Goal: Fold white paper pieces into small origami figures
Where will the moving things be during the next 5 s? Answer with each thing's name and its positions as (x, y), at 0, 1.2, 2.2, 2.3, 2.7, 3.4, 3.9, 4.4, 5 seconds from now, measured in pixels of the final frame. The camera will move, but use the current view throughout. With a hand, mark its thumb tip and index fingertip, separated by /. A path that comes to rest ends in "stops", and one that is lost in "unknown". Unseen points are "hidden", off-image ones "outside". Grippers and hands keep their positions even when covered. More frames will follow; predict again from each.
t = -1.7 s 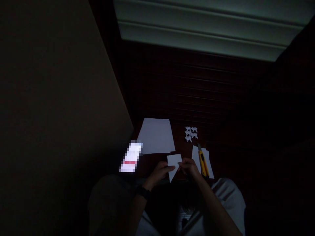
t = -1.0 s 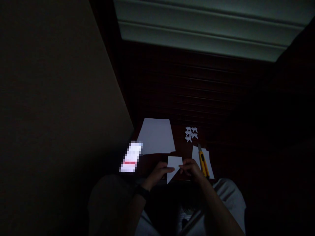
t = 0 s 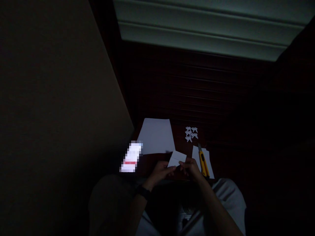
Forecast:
small folded white paper: (177, 160) (179, 155) (176, 161) (175, 163) (173, 164) (172, 158) (170, 158) (171, 167) (177, 168)
left hand: (175, 167)/(175, 171) (169, 161)/(168, 167) (171, 161)/(174, 162) (171, 162)/(173, 163) (171, 162)/(172, 164) (169, 160)/(171, 158) (168, 161)/(167, 154) (169, 162)/(168, 161) (173, 165)/(173, 169)
right hand: (181, 162)/(181, 167) (183, 159)/(184, 163) (182, 163)/(181, 160) (181, 167)/(181, 160) (181, 164)/(181, 165) (176, 168)/(178, 156) (180, 162)/(177, 157) (179, 165)/(176, 163) (179, 163)/(177, 165)

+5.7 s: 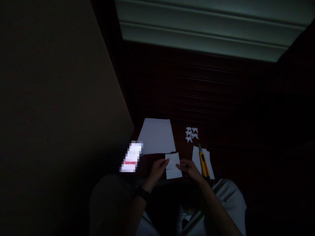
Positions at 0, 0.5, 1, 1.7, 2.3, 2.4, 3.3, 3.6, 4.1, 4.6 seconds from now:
small folded white paper: (173, 166) (175, 165) (175, 167) (169, 161) (167, 161) (167, 161) (173, 159) (172, 159) (172, 164) (173, 173)
left hand: (169, 161)/(172, 162) (170, 162)/(172, 162) (171, 163)/(172, 160) (166, 159)/(168, 156) (163, 157)/(164, 151) (164, 158)/(164, 152) (171, 163)/(168, 156) (162, 157)/(159, 149) (158, 156)/(166, 158) (173, 165)/(172, 168)
right hand: (179, 165)/(177, 165) (180, 162)/(181, 162) (179, 165)/(178, 163) (177, 171)/(175, 161) (177, 167)/(174, 167) (175, 168)/(175, 166) (182, 160)/(180, 161) (183, 159)/(180, 160) (179, 163)/(179, 162) (177, 166)/(177, 163)

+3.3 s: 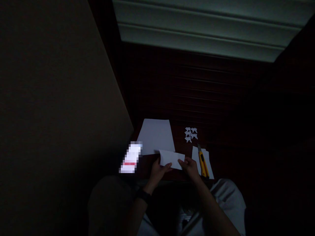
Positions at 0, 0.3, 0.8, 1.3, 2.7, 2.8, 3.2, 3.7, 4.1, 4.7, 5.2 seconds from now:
small folded white paper: (172, 159) (171, 159) (172, 165) (172, 174) (178, 170) (179, 171) (177, 169) (175, 170) (177, 170) (177, 167) (174, 164)
left hand: (170, 163)/(167, 156) (161, 158)/(158, 149) (157, 156)/(165, 159) (172, 166)/(172, 169) (166, 165)/(169, 160) (166, 164)/(169, 161) (166, 163)/(168, 160) (165, 162)/(168, 160) (166, 164)/(168, 160) (167, 160)/(168, 159) (170, 160)/(169, 160)
right hand: (181, 161)/(180, 161) (182, 160)/(180, 161) (178, 163)/(179, 162) (177, 166)/(176, 163) (181, 166)/(177, 161) stops

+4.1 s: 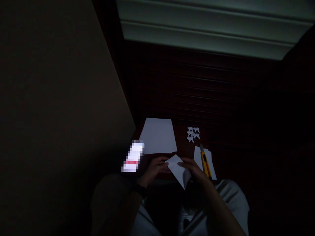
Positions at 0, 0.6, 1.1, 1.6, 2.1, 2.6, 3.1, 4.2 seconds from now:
small folded white paper: (179, 170) (179, 166) (176, 164) (174, 181) (172, 176) (173, 174) stops
left hand: (168, 164)/(170, 160) (169, 159)/(170, 159) (172, 160)/(171, 159) (176, 173)/(175, 170) (174, 169)/(175, 165) (173, 169)/(173, 162) (173, 168)/(174, 163) (175, 167)/(175, 165)
right hand: (182, 165)/(178, 160) (184, 162)/(181, 161) (186, 162)/(182, 154) (181, 167)/(179, 163) stops

